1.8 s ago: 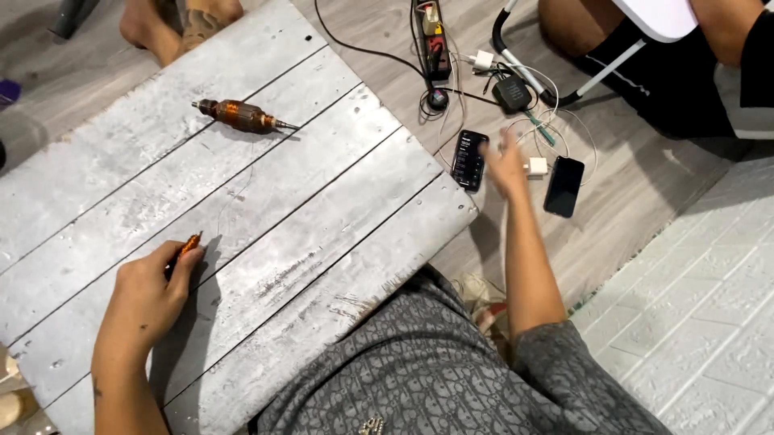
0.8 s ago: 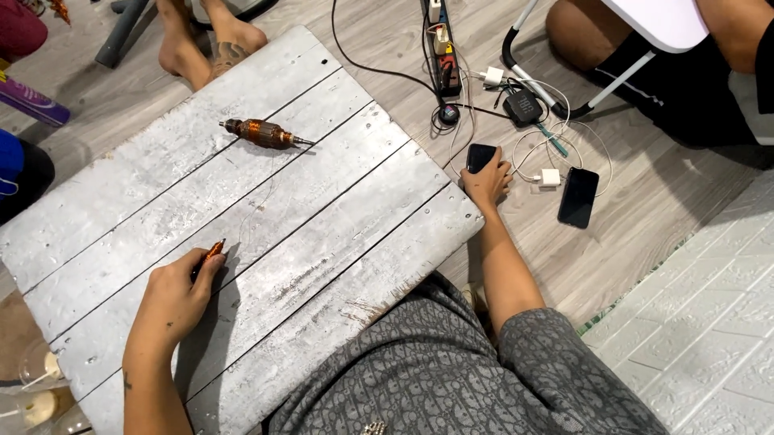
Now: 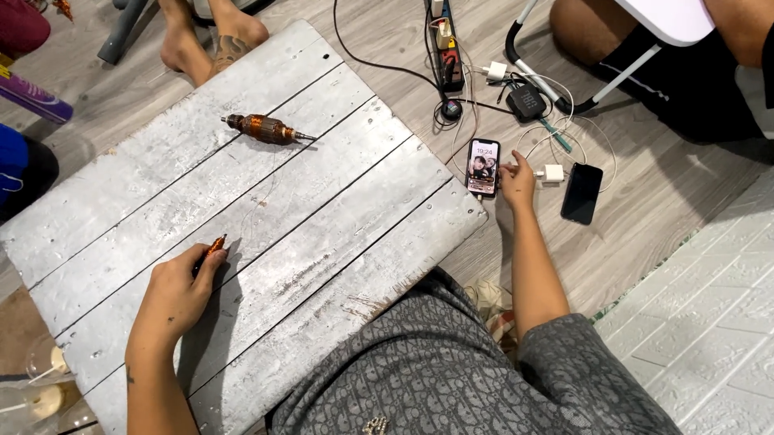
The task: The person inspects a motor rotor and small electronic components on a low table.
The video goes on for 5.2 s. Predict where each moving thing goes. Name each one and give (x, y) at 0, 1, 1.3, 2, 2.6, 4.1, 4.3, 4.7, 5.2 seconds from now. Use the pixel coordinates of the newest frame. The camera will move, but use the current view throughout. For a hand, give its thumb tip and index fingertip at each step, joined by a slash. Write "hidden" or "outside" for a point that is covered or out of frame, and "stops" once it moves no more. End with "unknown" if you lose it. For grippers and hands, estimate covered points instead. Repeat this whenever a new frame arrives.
small slender bundle of copper wire: (214, 248) (214, 243) (222, 242) (181, 268) (178, 262) (190, 257) (202, 261) (223, 269) (182, 248)
left hand: (222, 253)/(214, 259) (221, 248)/(215, 250) (223, 244)/(223, 241) (199, 270)/(191, 272) (180, 268)/(177, 264) (194, 262)/(193, 259) (208, 267)/(202, 267) (226, 277)/(219, 277) (191, 253)/(186, 258)
right hand: (499, 169)/(512, 149) (485, 171)/(492, 148) (448, 161)/(481, 134) (488, 95)/(493, 77) (202, 260)/(208, 255) (213, 256)/(214, 244) (214, 259)/(206, 247) (212, 259)/(211, 249) (203, 257)/(206, 245)

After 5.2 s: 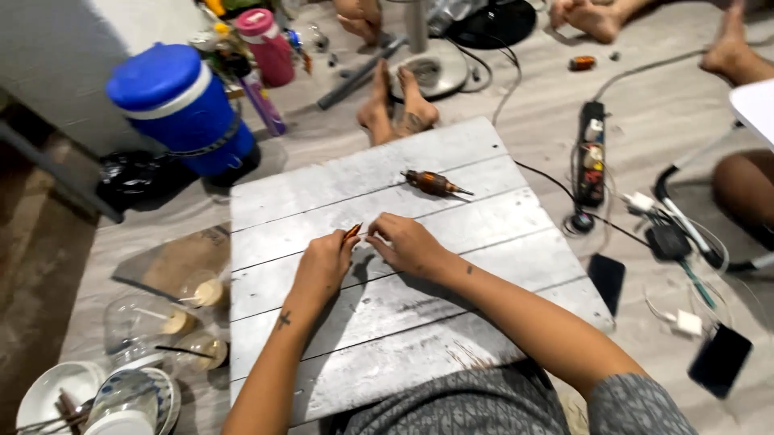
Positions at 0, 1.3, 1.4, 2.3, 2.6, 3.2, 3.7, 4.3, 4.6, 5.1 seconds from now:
copper-wound motor rotor with steel shaft: (433, 184) (433, 184) (433, 184) (433, 184) (433, 184) (433, 184) (433, 184) (412, 214) (419, 209) (419, 205)
small slender bundle of copper wire: (351, 233) (358, 244) (355, 240) (363, 246) (357, 243) (355, 239) (367, 254) (357, 241) (358, 243) (346, 238)
left hand: (356, 239)/(348, 242) (365, 248)/(356, 253) (360, 245)/(355, 249) (372, 251)/(365, 251) (368, 248)/(362, 243) (364, 240)/(360, 245) (374, 259)/(368, 262) (367, 243)/(356, 248) (369, 246)/(354, 253) (357, 240)/(343, 248)
right hand: (368, 244)/(373, 236) (375, 252)/(376, 248) (372, 253)/(374, 249) (374, 252)/(375, 244) (375, 248)/(373, 242) (374, 241)/(368, 236) (375, 256)/(373, 249) (389, 237)/(384, 224) (422, 226)/(404, 199) (420, 220)/(408, 195)

